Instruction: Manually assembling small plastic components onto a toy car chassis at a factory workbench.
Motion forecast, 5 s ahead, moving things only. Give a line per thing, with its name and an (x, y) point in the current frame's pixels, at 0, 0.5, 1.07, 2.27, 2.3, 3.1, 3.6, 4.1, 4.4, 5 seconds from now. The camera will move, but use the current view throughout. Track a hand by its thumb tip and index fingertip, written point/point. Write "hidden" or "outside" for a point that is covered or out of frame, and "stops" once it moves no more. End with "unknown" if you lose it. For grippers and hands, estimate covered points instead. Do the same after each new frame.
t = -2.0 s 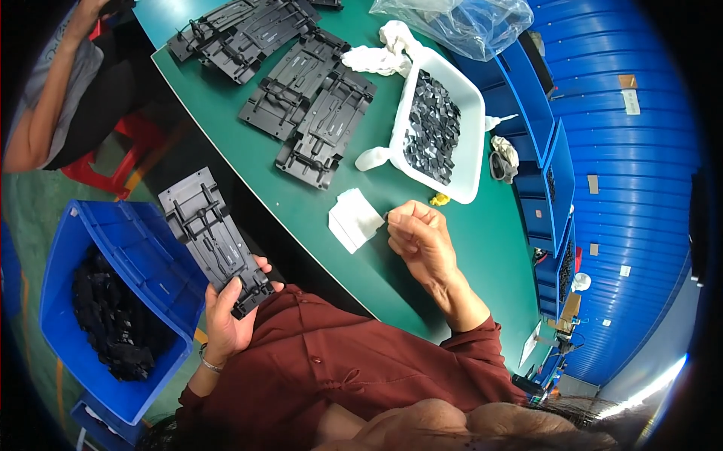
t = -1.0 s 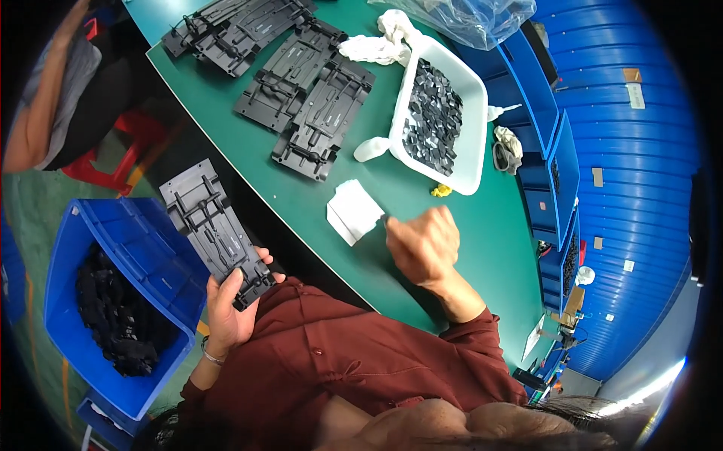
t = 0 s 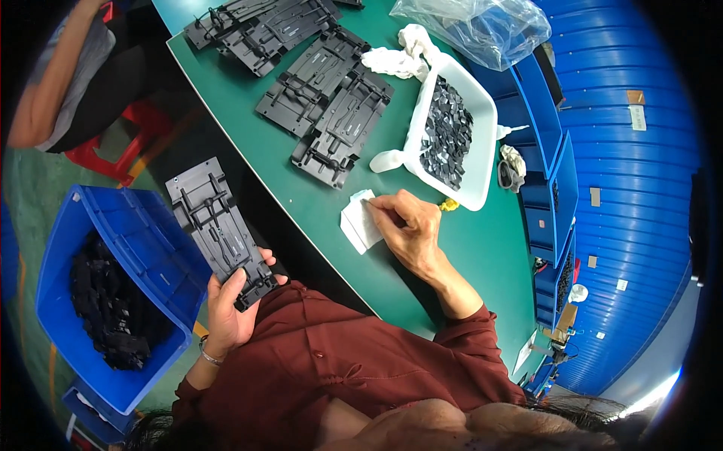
small black plastic piece: (366, 202) (370, 203) (402, 222) (365, 196) (365, 196) (399, 196) (404, 214) (401, 224) (401, 217) (390, 220)
right hand: (375, 209)/(378, 204) (380, 210)/(382, 203) (410, 222)/(413, 231) (375, 203)/(377, 199) (375, 203)/(377, 199) (407, 198)/(408, 198) (411, 215)/(419, 225) (411, 224)/(410, 231) (405, 224)/(410, 225) (399, 235)/(397, 229)

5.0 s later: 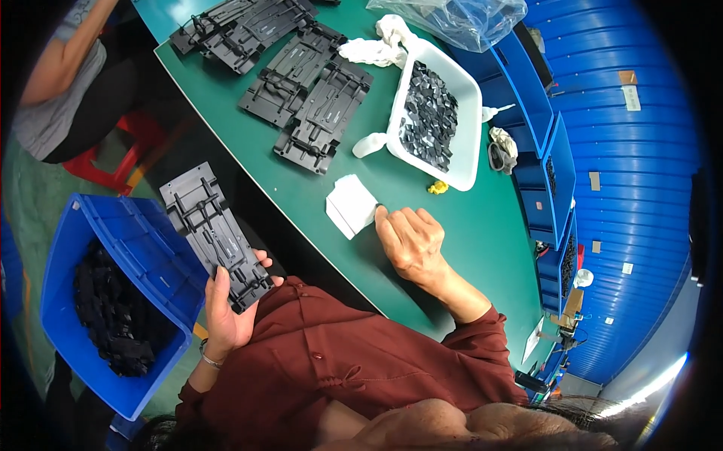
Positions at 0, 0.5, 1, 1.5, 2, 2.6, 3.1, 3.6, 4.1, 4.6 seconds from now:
black toy car chassis: (216, 236) (215, 238) (219, 239) (246, 245) (241, 281) (190, 300) (241, 262) (254, 257) (259, 263) (258, 262)
small black plastic piece: (378, 206) (377, 208) (397, 211) (373, 239) (313, 309) (252, 315) (284, 300) (293, 305) stops
left hand: (217, 265)/(245, 245) (217, 266)/(243, 247) (203, 275)/(249, 248) (222, 287)/(288, 256) (210, 307)/(276, 288) (178, 322)/(218, 298) (223, 303)/(267, 269) (227, 300)/(278, 269) (233, 317)/(285, 278) (235, 318)/(284, 276)
right hand: (389, 221)/(386, 215) (389, 229)/(384, 219) (404, 212)/(404, 218) (380, 241)/(380, 247) (320, 309)/(319, 300) (263, 316)/(262, 311) (296, 297)/(297, 304) (309, 302)/(306, 305) stops

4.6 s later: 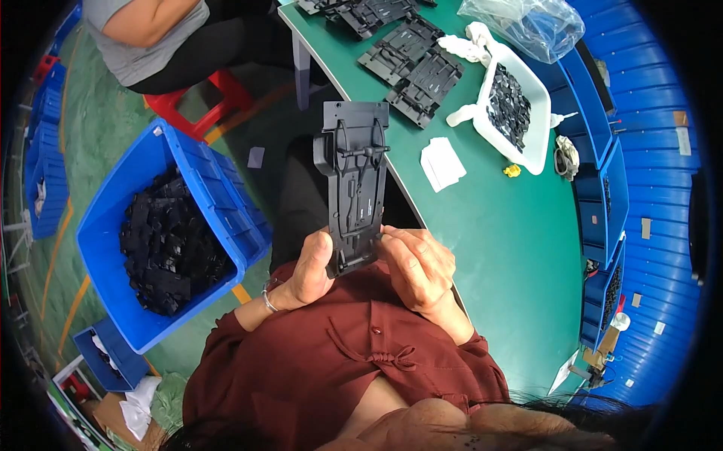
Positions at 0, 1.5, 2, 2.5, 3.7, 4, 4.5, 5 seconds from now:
black toy car chassis: (355, 187) hidden (356, 195) (359, 197) (358, 196) (357, 196) (351, 197) (330, 209)
small black plastic piece: (380, 236) (373, 240) (373, 241) (373, 241) (371, 241) (371, 241) (368, 241) (360, 237)
right hand: (389, 241)/(392, 235) (382, 241)/(383, 232) (382, 240)/(383, 234) (381, 241)/(383, 237) (384, 241)/(382, 237) (383, 243)/(382, 236) (378, 244)/(378, 238) (375, 240)/(374, 223)

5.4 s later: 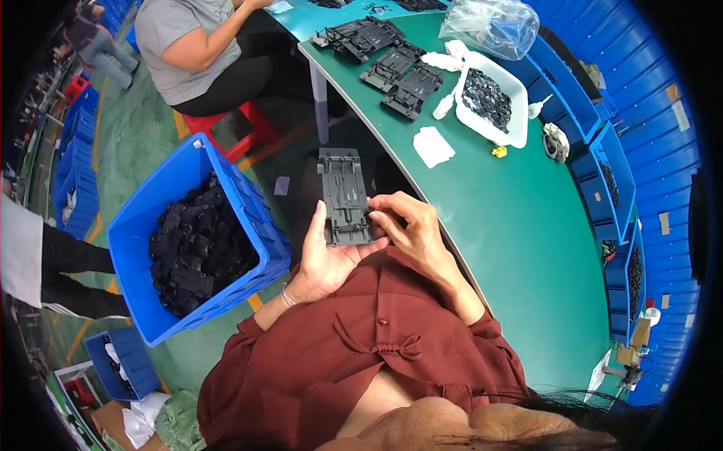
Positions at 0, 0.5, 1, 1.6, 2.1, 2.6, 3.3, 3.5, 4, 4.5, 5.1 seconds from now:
black toy car chassis: (345, 196) (345, 192) (349, 187) (352, 186) (353, 187) (353, 190) (352, 198) (353, 193) (357, 187) (360, 187) (363, 188)
left hand: (318, 202)/(364, 198) (319, 201)/(360, 193) (326, 199)/(364, 194) (329, 199)/(366, 196) (330, 200)/(365, 195) (328, 196)/(368, 193) (324, 198)/(370, 201) (326, 196)/(369, 198) (331, 197)/(369, 194) (335, 200)/(372, 197) (339, 202)/(375, 198)
right hand: (379, 210)/(376, 200) (374, 218)/(375, 212) (377, 222)/(374, 210) (381, 218)/(378, 210) (378, 219)/(376, 208) (379, 218)/(380, 210) (381, 210)/(379, 210) (381, 214)/(383, 209) (385, 225)/(382, 210) (390, 224)/(383, 210) (389, 231)/(384, 212)

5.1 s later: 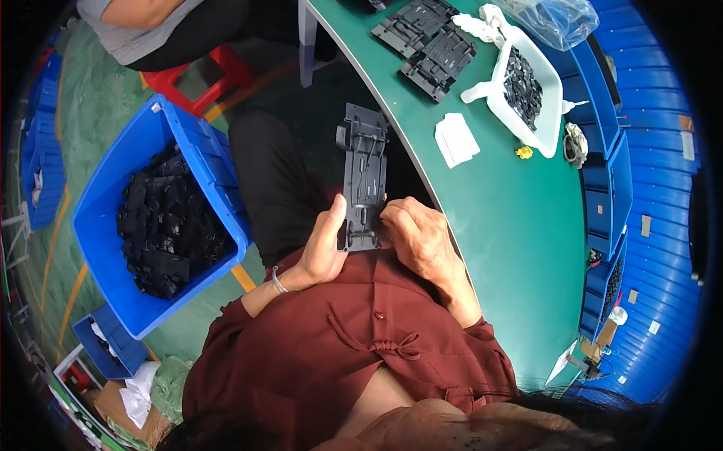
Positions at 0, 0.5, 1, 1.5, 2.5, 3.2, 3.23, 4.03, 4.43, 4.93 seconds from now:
black toy car chassis: (364, 177) (366, 174) (376, 156) (398, 165) (350, 190) (349, 173) (348, 173) (348, 174) (347, 173) (354, 172)
small black plastic piece: (381, 218) (382, 219) (396, 211) (424, 210) (378, 210) (373, 204) (372, 204) (372, 210) (372, 213) (381, 219)
left hand: (334, 195)/(376, 189) (333, 200)/(377, 193) (336, 181)/(385, 173) (361, 183)/(407, 175) (317, 193)/(376, 195) (319, 183)/(369, 180) (318, 183)/(367, 179) (314, 189)/(360, 177) (315, 190)/(360, 180) (322, 212)/(371, 195)
right hand: (391, 230)/(389, 214) (395, 225)/(392, 213) (407, 223)/(412, 210) (427, 221)/(440, 212) (397, 211)/(391, 202) (380, 206)/(382, 202) (380, 207)/(382, 202) (377, 215)/(382, 210) (378, 217)/(383, 210) (391, 223)/(394, 210)

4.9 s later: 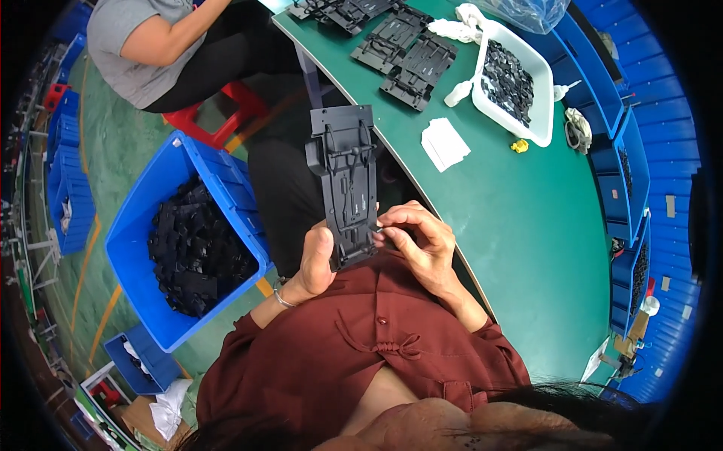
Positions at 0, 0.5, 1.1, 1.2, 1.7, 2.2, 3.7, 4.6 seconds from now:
black toy car chassis: (347, 187) (365, 192) (364, 196) (362, 194) (342, 186) (320, 170) (308, 170) (310, 175)
small black plastic piece: (376, 228) (387, 234) (387, 239) (385, 238) (373, 223) hidden hidden hidden
small black plastic piece: hidden hidden hidden hidden hidden hidden (499, 68) (462, 140)
left hand: (319, 225)/(367, 207) (340, 248)/(379, 225) (339, 245)/(379, 225) (337, 243)/(377, 222) (323, 217)/(366, 203) (297, 194)/(342, 178) (289, 191)/(330, 181) (291, 192)/(330, 182)
right hand: (388, 231)/(387, 218) (396, 234)/(401, 227) (390, 235)/(397, 231) (390, 234)/(395, 229) (393, 233)/(393, 219) (512, 87)/(509, 84) (502, 72)/(497, 71) (467, 145)/(465, 139)

